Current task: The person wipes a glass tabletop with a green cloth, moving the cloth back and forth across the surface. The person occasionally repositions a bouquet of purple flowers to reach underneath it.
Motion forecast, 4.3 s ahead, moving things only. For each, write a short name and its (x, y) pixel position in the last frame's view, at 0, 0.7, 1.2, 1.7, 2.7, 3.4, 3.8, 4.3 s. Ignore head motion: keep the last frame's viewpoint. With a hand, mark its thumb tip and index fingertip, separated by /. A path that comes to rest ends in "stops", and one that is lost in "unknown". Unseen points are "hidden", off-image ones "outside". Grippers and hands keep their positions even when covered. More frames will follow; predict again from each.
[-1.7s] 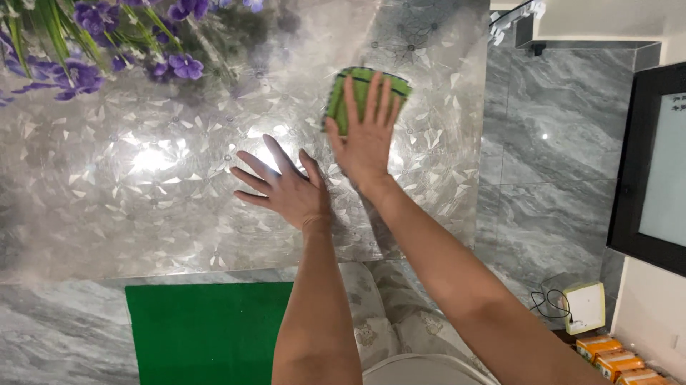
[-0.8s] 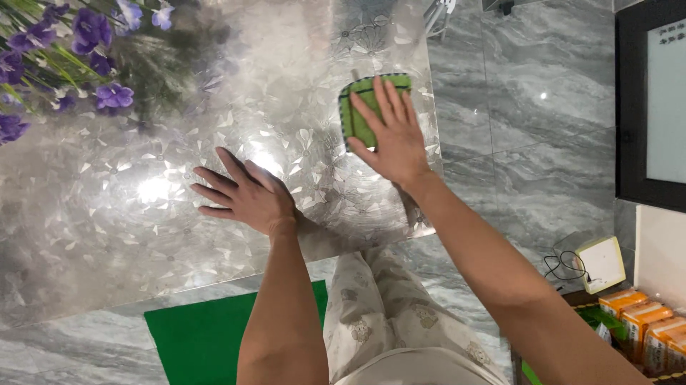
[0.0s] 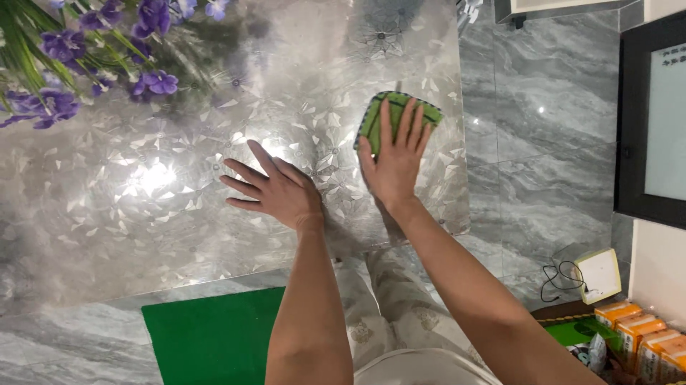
green cleaning cloth: (396, 127) (356, 180) (369, 212) (361, 92) (394, 219) (406, 173) (401, 94) (404, 73)
left hand: (273, 160)/(249, 142) (280, 157)/(251, 143) (300, 153)/(278, 130) (304, 152)/(278, 131) (305, 150)/(279, 130) stops
right hand: (364, 137)/(385, 100) (324, 195)/(331, 163) (339, 218)/(351, 187) (326, 99)/(343, 62) (364, 226)/(376, 196) (373, 177)/(389, 145) (369, 101)/(387, 63) (371, 79)/(388, 43)

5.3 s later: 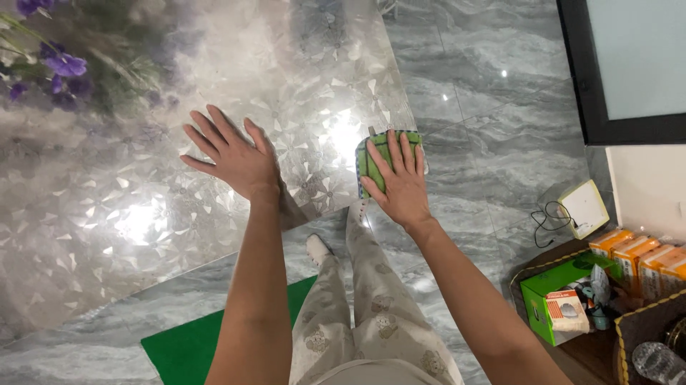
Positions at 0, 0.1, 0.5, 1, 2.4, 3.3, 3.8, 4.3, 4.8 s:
green cleaning cloth: (390, 164) (389, 159) (380, 111) (355, 35) (191, 68) (347, 84) (303, 125) (241, 159) (339, 136)
left hand: (249, 120)/(211, 107) (249, 120)/(212, 107) (248, 121)/(208, 106) (244, 122)/(206, 104) (218, 123)/(177, 120) (361, 50)/(325, 74) (296, 95)/(267, 114) (231, 135)/(202, 150) (336, 109)/(309, 127)
right hand: (361, 178)/(366, 143) (360, 174)/(365, 138) (351, 125)/(357, 87) (325, 56)/(326, 11) (195, 113)/(152, 88) (369, 93)/(329, 95) (259, 80)/(226, 75) (241, 93)/(207, 89) (241, 95)/(208, 89)

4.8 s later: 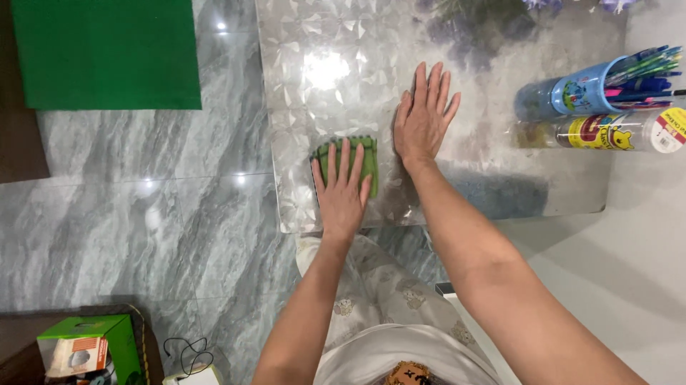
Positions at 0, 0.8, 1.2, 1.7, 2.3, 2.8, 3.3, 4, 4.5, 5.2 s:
green cleaning cloth: (345, 170) (335, 145) (332, 54) (322, 106) (309, 207) (303, 142) (295, 55) (303, 178) (306, 203) (299, 86)
left hand: (370, 175)/(362, 145) (359, 145)/(351, 114) (360, 56)/(349, 20) (350, 109)/(338, 77) (334, 208)/(319, 182) (329, 142)/(315, 111) (322, 53)/(307, 19) (328, 180)/(313, 151) (331, 203)/(317, 175) (326, 85)/(310, 52)

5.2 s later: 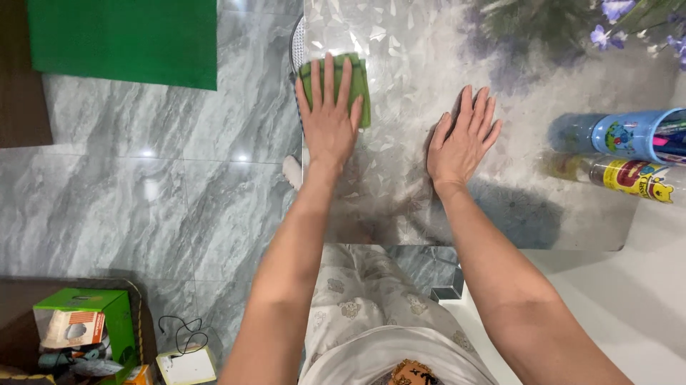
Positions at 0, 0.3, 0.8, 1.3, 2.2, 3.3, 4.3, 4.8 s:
green cleaning cloth: (333, 94) (336, 57) (332, 138) (329, 218) (370, 64) (379, 221) (416, 75) (393, 154)
left hand: (361, 96)/(349, 60) (364, 59)/(352, 22) (360, 140)/(345, 107) (355, 223)/(343, 194) (404, 69)/(394, 29) (405, 226)/(398, 198) (446, 81)/(442, 43) (421, 161)/(415, 128)
right hand: (450, 114)/(468, 87) (451, 115)/(470, 87) (450, 114)/(468, 88) (419, 119)/(468, 88) (424, 118)/(469, 88) (444, 115)/(469, 89) (450, 116)/(467, 89) (451, 116)/(467, 89)

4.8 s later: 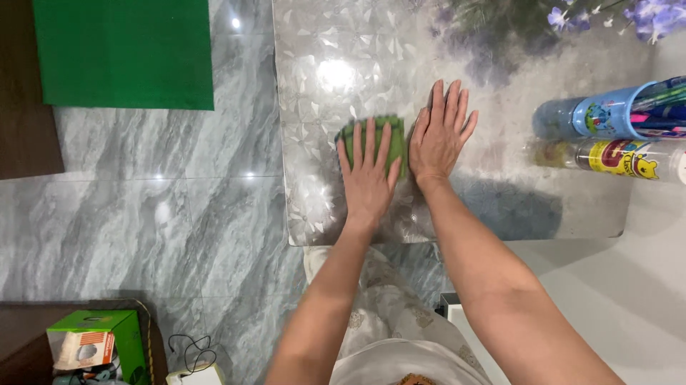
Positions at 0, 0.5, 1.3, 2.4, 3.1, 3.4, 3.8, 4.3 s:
green cleaning cloth: (371, 151) (353, 227) (311, 69) (315, 108) (310, 47) outside outside outside
left hand: (400, 156)/(390, 123) (381, 235)/(370, 205) (341, 73)/(320, 36) (343, 114)/(322, 80) (340, 52)/(317, 13) (338, 4)/outside outside outside
right hand: (426, 110)/(439, 81) (428, 109)/(440, 82) (426, 110)/(441, 81) (427, 111)/(441, 81) (438, 87)/(459, 60) (451, 25)/(476, 3) (450, 27)/(475, 4) (451, 24)/outside

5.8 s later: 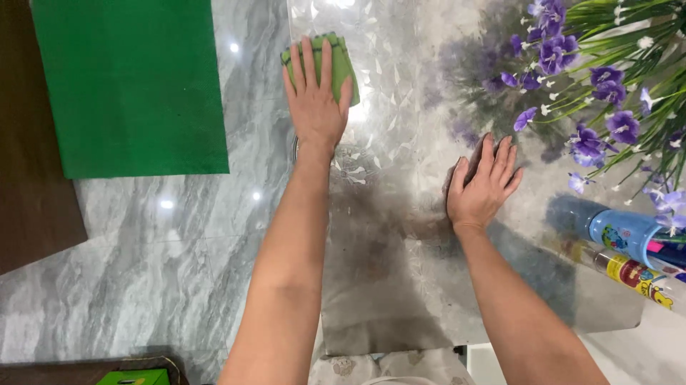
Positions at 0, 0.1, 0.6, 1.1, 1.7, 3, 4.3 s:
green cleaning cloth: (320, 73) (320, 62) (329, 86) (362, 201) (372, 158) (403, 159) (423, 43)
left hand: (349, 77)/(326, 41) (348, 66)/(325, 30) (362, 93)/(339, 56) (395, 208)/(377, 176) (403, 164)/(386, 130) (438, 168)/(418, 133) (355, 169)/(337, 145)
right hand: (466, 160)/(488, 136) (466, 159)/(489, 136) (466, 158)/(490, 133) (461, 157)/(487, 135) (461, 161)/(489, 139) (462, 157)/(489, 137) (388, 42)/outside

